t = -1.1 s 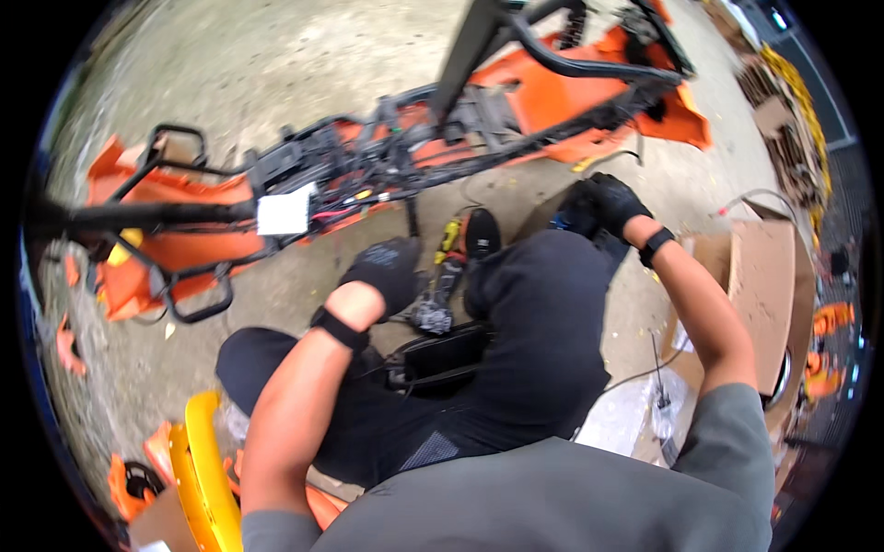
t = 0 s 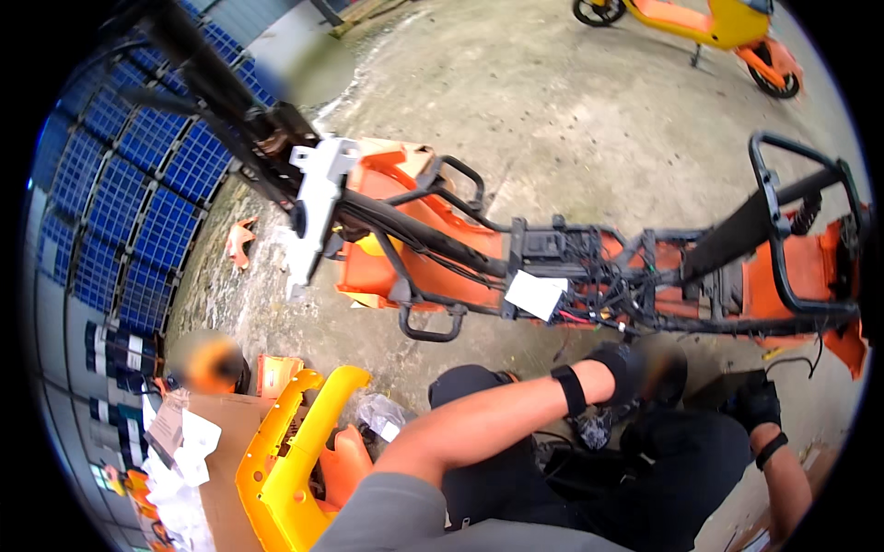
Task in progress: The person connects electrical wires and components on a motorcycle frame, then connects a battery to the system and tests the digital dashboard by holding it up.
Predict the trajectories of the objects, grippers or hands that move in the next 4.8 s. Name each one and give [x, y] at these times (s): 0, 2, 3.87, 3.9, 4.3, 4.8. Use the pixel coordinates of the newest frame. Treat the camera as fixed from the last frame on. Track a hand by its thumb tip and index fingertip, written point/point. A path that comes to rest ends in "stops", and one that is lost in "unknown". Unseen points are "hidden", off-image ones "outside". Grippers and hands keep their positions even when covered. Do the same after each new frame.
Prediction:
oval digital dashboard display: [318, 204] [318, 204] [252, 281] [224, 259] [321, 271] [323, 265]
left hand: [637, 391]/[642, 373] [580, 349]/[580, 295] [276, 352]/[291, 286] [268, 371]/[282, 298] [370, 447]/[394, 247] [359, 423]/[384, 262]
right hand: [729, 408]/[747, 389] [717, 384]/[721, 357] [731, 406]/[738, 384] [725, 403]/[733, 378] [723, 401]/[738, 385] [729, 397]/[739, 387]

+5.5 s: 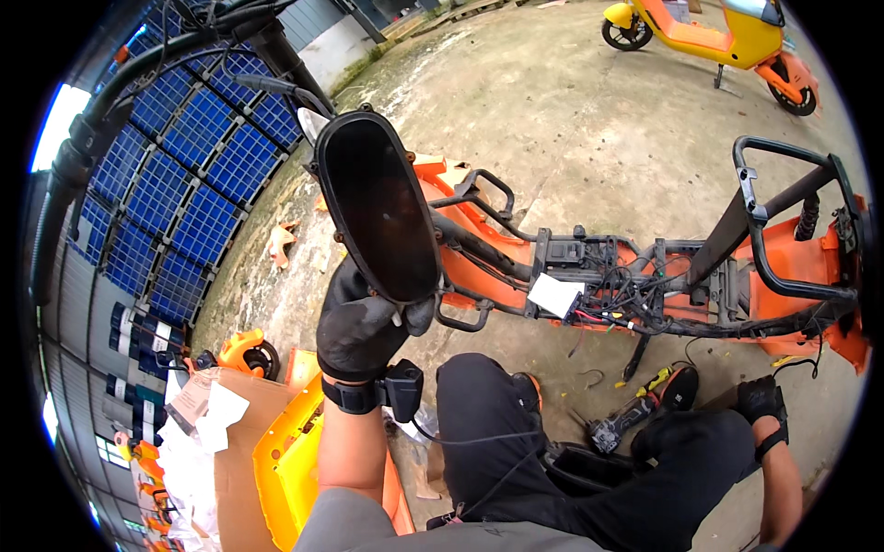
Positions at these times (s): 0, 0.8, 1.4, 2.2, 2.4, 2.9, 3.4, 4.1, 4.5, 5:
oval digital dashboard display: [377, 207] [328, 195] [337, 188] [388, 172] [394, 181] [396, 164] [384, 172] [368, 183] [379, 173] [353, 161]
left hand: [377, 307]/[421, 227] [325, 281]/[334, 242] [329, 265]/[352, 225] [403, 247]/[387, 198] [400, 256]/[402, 212] [404, 235]/[397, 190] [362, 244]/[369, 190] [324, 247]/[357, 210] [315, 226]/[356, 197] [265, 199]/[291, 174]
right hand: [729, 410]/[743, 396] [737, 410]/[749, 385] [739, 402]/[748, 397] [778, 291]/[797, 243] [753, 274]/[773, 269] [750, 264]/[773, 269] [762, 244]/[782, 249] [759, 245]/[777, 250] [756, 239]/[776, 246] [754, 230]/[773, 236]

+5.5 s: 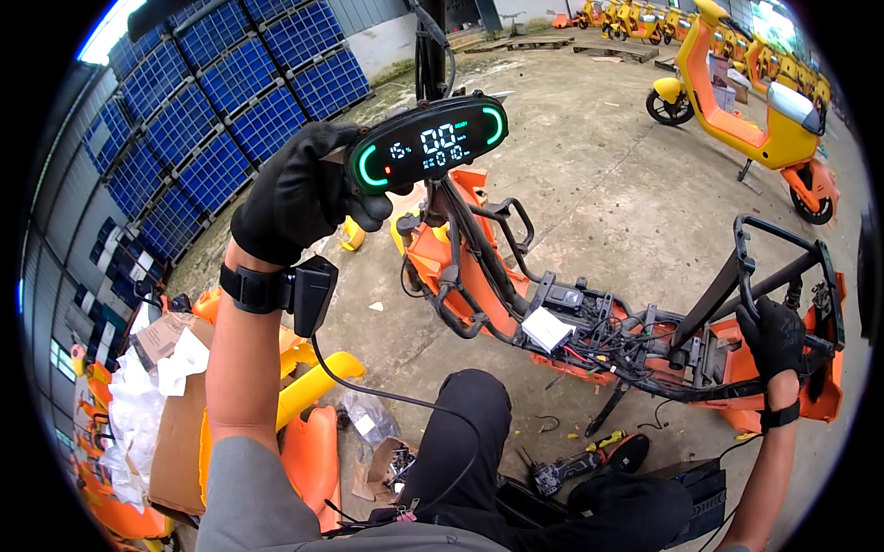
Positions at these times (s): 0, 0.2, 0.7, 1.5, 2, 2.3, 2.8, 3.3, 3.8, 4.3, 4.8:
oval digital dashboard display: [428, 144] [426, 143] [425, 138] [425, 130] [426, 124] stops
left hand: [355, 170]/[360, 142] [362, 189]/[359, 141] [360, 190]/[355, 133] unknown
right hand: [745, 312]/[759, 318] [746, 312]/[759, 316] [745, 309]/[758, 310] [740, 300]/[754, 297] [749, 312]/[764, 319] stops

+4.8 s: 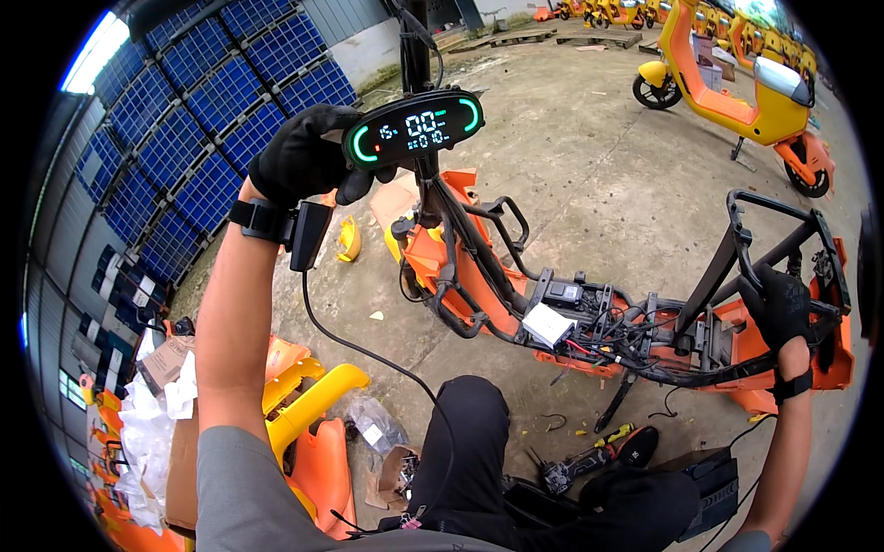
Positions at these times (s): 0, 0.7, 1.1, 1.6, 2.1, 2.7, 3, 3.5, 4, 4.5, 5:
oval digital dashboard display: [414, 128] [424, 130] [424, 145] [441, 136] [418, 147] stops
left hand: [335, 118]/[363, 126] [329, 109]/[370, 118] [332, 122]/[373, 129] [360, 116]/[394, 122] [363, 154]/[369, 134] [365, 170]/[384, 139] [340, 145]/[385, 148] [371, 186]/[389, 150] [364, 177]/[381, 147] [356, 180]/[377, 147] [345, 155]/[381, 157]
right hand: [746, 282]/[762, 288] [755, 289]/[772, 292] [770, 284]/[783, 288] [761, 295]/[778, 302] [784, 290]/[794, 291] [770, 294]/[785, 302] [762, 288]/[780, 297] [762, 290]/[779, 301] [772, 294]/[784, 300] [769, 290]/[781, 295] [764, 284]/[777, 290]

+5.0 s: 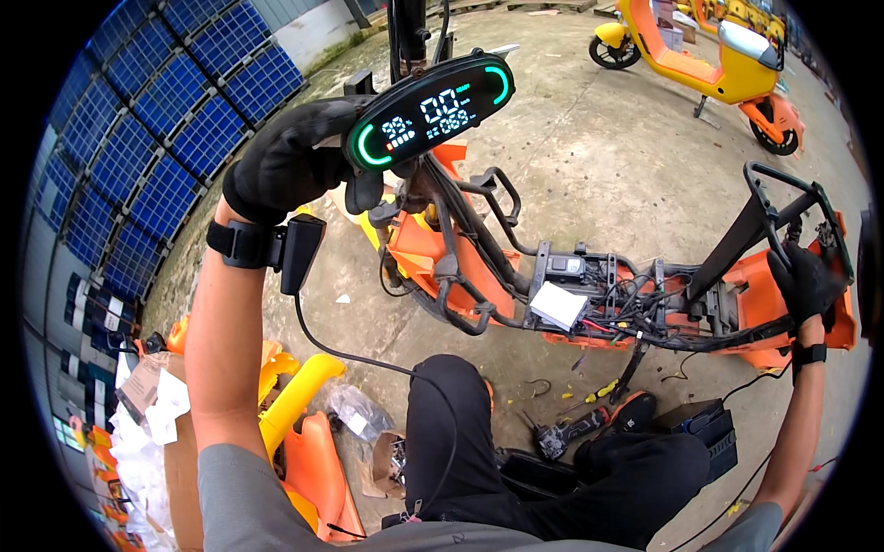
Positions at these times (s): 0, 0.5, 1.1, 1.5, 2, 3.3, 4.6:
oval digital dashboard display: [431, 112] [435, 109] [444, 110] [473, 105] [461, 91] [410, 93] [510, 141]
left hand: [329, 121]/[374, 123] [320, 123]/[361, 113] [361, 127]/[392, 113] [416, 134]/[426, 117] [416, 144]/[427, 115] [361, 149]/[376, 119] [475, 268]/[477, 221]

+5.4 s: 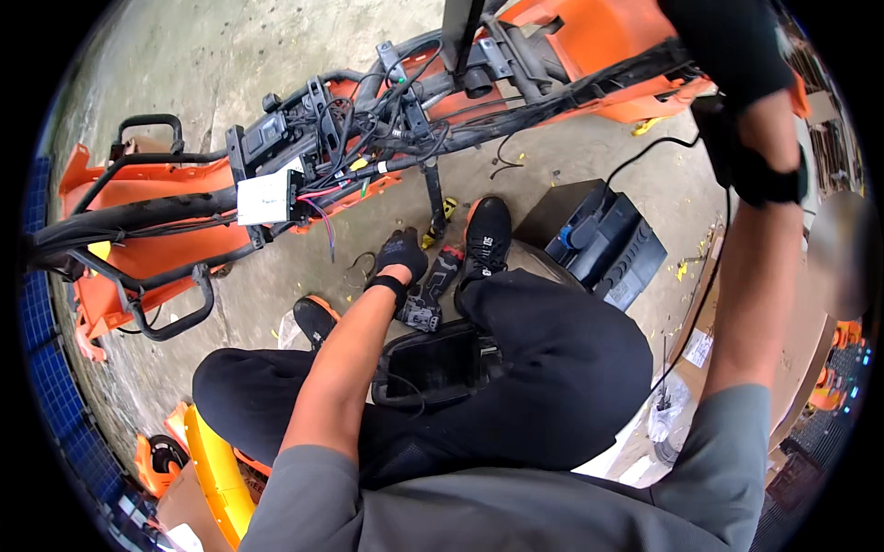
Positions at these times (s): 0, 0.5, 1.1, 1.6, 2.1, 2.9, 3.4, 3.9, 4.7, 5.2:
yellow-handled screwdriver: [434, 230] [444, 219] [414, 249] [386, 280] stops
short black tie wire: [503, 157] [503, 157] [503, 157] [522, 151] [495, 169] [432, 205] hidden hidden hidden hidden
black cable with yellow connector: [359, 164] [359, 164] [359, 164] [359, 164] [359, 164] [359, 164] [359, 164] [353, 183] [362, 178] [360, 178]
thin black wire with yellow tip: hidden hidden hidden hidden hidden hidden hidden [405, 162] [440, 72] [360, 160]
left hand: [421, 251]/[416, 234] [434, 244]/[431, 237] [423, 267]/[416, 260] [520, 179]/[521, 181] [455, 228]/[451, 229] [363, 267]/[368, 260] [323, 259]/[322, 252] [331, 204]/[327, 178] [350, 182]/[356, 171] [345, 182]/[348, 174]

